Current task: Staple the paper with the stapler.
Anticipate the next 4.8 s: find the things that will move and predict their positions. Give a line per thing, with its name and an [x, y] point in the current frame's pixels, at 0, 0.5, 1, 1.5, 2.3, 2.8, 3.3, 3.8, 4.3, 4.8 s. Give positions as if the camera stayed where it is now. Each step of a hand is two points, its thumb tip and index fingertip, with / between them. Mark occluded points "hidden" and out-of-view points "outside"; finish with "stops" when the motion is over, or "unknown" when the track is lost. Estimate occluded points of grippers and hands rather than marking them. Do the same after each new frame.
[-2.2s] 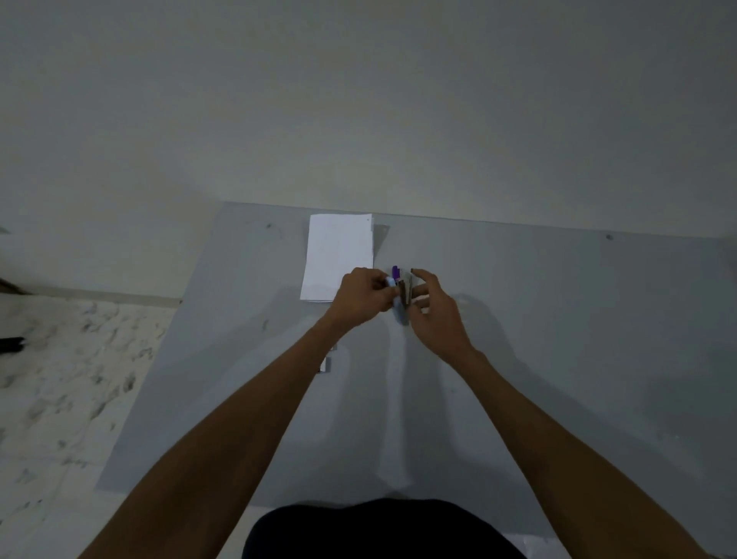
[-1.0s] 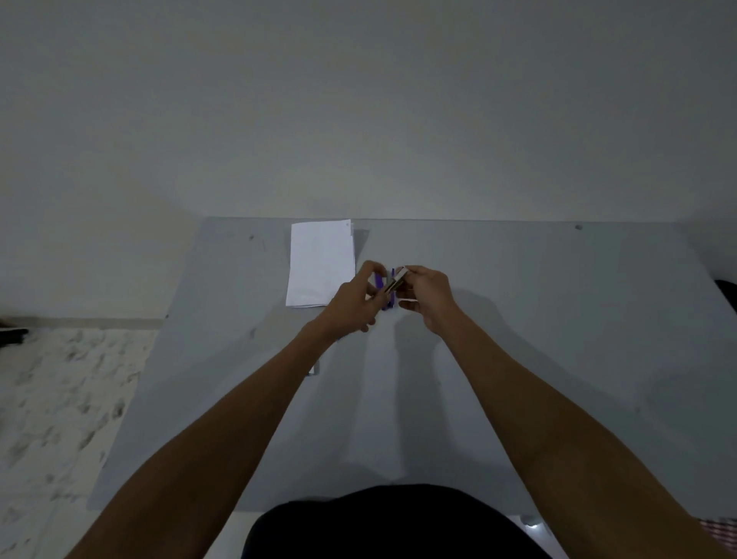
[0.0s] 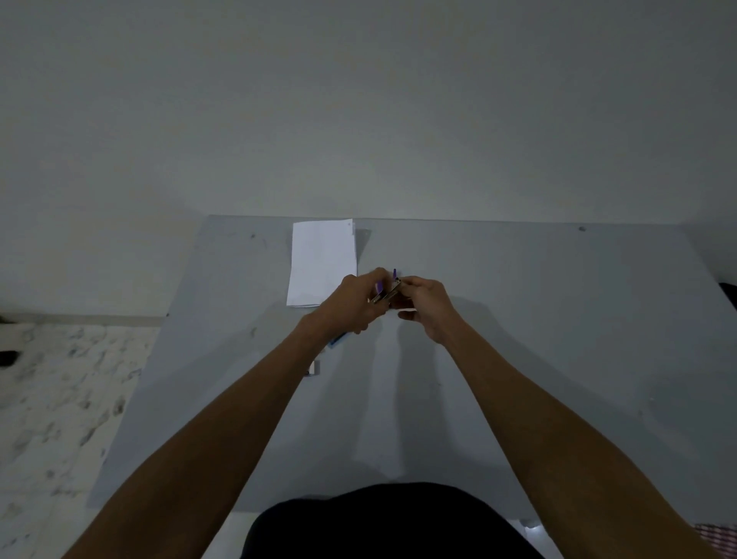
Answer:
light blue stapler: [383, 297] [383, 301] [394, 285] [406, 280] [376, 320] [375, 344] [359, 370] [359, 369] [353, 376] [353, 376]
blue staple box: [312, 368] [312, 368] [312, 368] [312, 368] [312, 368] [312, 368] [312, 368] [312, 368] [290, 376] [302, 378]
left hand: [392, 299]/[389, 289] [389, 305]/[390, 298] [390, 300]/[406, 284] [392, 293]/[412, 278] [388, 322]/[377, 319] [377, 349]/[371, 345] [352, 377]/[351, 366] [356, 379]/[349, 364] [294, 378]/[290, 360] [318, 375]/[312, 352]
right hand: [400, 287]/[388, 288] [396, 297]/[398, 295] [431, 277]/[413, 286] [417, 273]/[403, 273] [457, 343]/[460, 339] [380, 325]/[382, 325] [372, 345]/[374, 340] [374, 347]/[376, 340] [372, 323]/[368, 327] [343, 346]/[341, 348]

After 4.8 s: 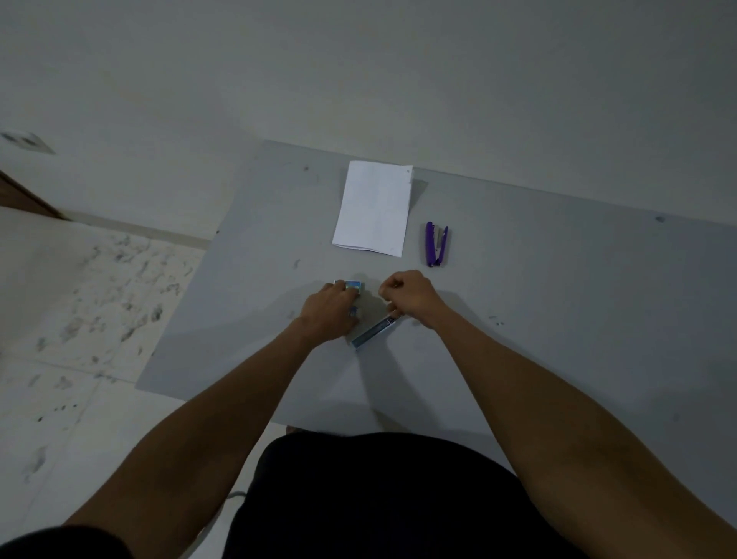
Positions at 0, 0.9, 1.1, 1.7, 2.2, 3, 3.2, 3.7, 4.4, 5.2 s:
blue staple box: [351, 310] [389, 248] [396, 240] [392, 236] [388, 237] [393, 249] stops
left hand: [356, 315]/[352, 292] [381, 250]/[370, 248] [384, 246]/[381, 248] [379, 242]/[379, 247] [381, 247]/[380, 246] [395, 266]/[393, 249] [393, 269]/[392, 252] [397, 270]/[396, 253] [395, 272]/[393, 253] [394, 266]/[392, 251]
right hand: [385, 292]/[383, 293] [405, 258]/[406, 249] [411, 247]/[414, 245] [421, 247]/[411, 242] [428, 250]/[418, 242] [406, 258]/[406, 256] [408, 261]/[409, 261] [408, 255]/[411, 259] [412, 260]/[410, 264] [419, 252]/[417, 253]

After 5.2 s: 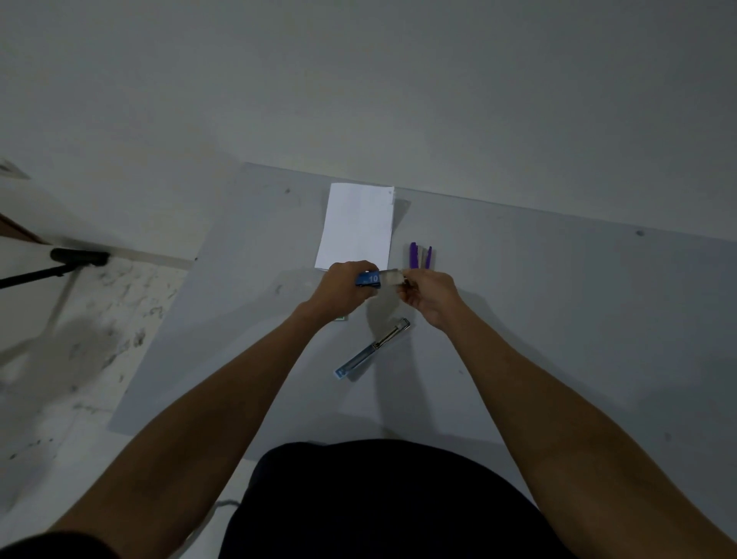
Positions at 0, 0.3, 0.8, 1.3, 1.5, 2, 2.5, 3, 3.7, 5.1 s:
light blue stapler: [373, 348] [373, 348] [373, 348] [373, 348] [373, 348] [373, 348] [391, 325] [395, 299] [404, 288] [403, 294]
blue staple box: [370, 279] [372, 280] [357, 294] [328, 330] stops
left hand: [376, 291]/[374, 275] [380, 293]/[377, 276] [367, 303]/[362, 289] [331, 336]/[330, 315] [331, 339]/[329, 321] [356, 323]/[352, 319] [388, 334]/[384, 327] [412, 284]/[405, 284] [401, 291]/[412, 284] [408, 301]/[410, 294]
right hand: [401, 276]/[400, 276] [393, 279]/[394, 278] [371, 289]/[369, 291] [384, 314]/[389, 302] [398, 316]/[400, 307] [419, 311]/[421, 307] [431, 315]/[435, 311] [413, 300]/[409, 292] [437, 323]/[426, 325] [437, 331]/[432, 331]

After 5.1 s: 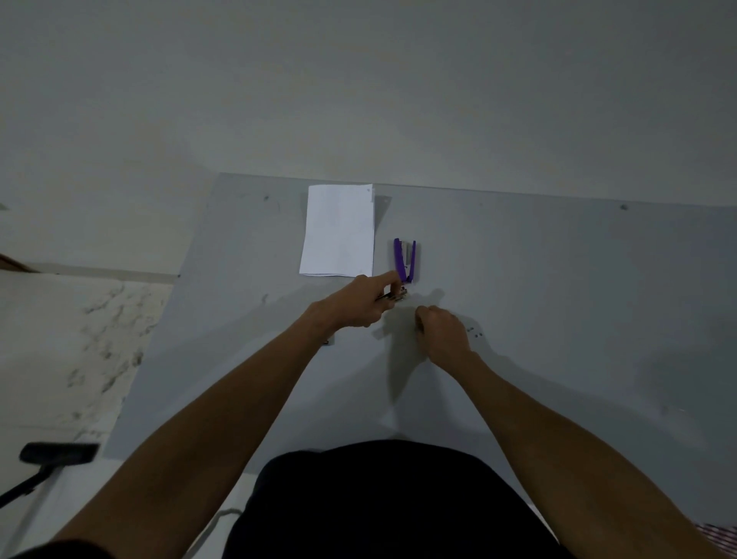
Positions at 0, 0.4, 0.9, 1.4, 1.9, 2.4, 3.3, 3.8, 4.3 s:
light blue stapler: [390, 293] [393, 290] [408, 295] [410, 298] [415, 279] [398, 285] [400, 273] [388, 248] [378, 224]
strip of staples: hidden [421, 274] [417, 289] hidden hidden hidden hidden hidden hidden
left hand: [394, 300]/[396, 292] [393, 297]/[391, 290] [407, 298]/[403, 288] [408, 301]/[404, 291] [412, 286]/[408, 279] [404, 279]/[405, 289] [397, 256]/[392, 282] [365, 236]/[364, 260] [318, 247]/[304, 246]
right hand: [428, 326]/[423, 327] [429, 279]/[425, 274] [428, 291]/[421, 284] [426, 297]/[421, 292] [434, 270]/[426, 266] [433, 265]/[428, 258] [410, 274]/[409, 268] [387, 225]/[386, 238] [371, 229]/[373, 230]

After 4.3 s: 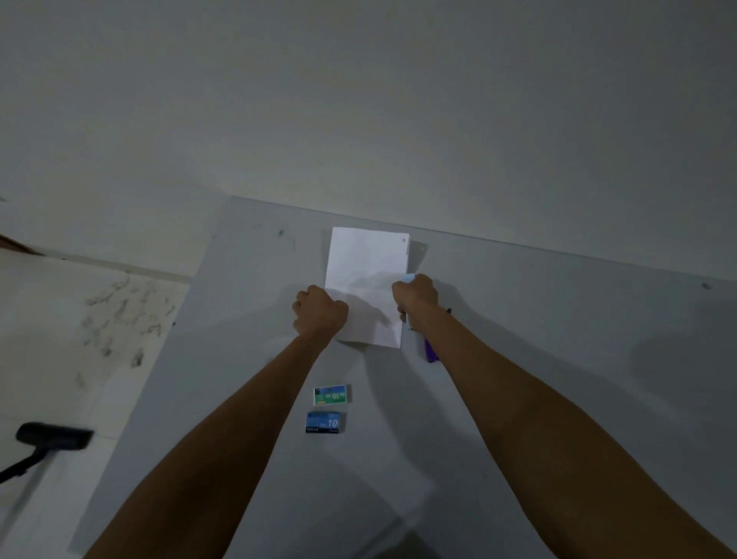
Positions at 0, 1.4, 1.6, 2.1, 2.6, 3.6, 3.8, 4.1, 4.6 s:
light blue stapler: [409, 284] [555, 337] [537, 398] [550, 404] [543, 390] [510, 377] [506, 376] [502, 374] [498, 373]
folded white paper: [366, 285] [446, 332] [456, 321] [489, 317] [512, 294] [497, 281] [502, 278] [507, 284] [511, 282]
left hand: [336, 306]/[319, 299] [401, 312]/[399, 308] [412, 307]/[410, 290] [456, 314]/[439, 318] [468, 315]/[453, 329] [473, 321]/[462, 317] [475, 321]/[465, 318] [475, 325]/[467, 324] [478, 328]/[466, 326]
right hand: [399, 289]/[401, 285] [532, 326]/[516, 321] [536, 331]/[506, 350] [526, 349]/[533, 355] [536, 329]/[526, 333] [514, 329]/[479, 342] [506, 329]/[479, 341] [495, 328]/[475, 345] [492, 328]/[483, 337]

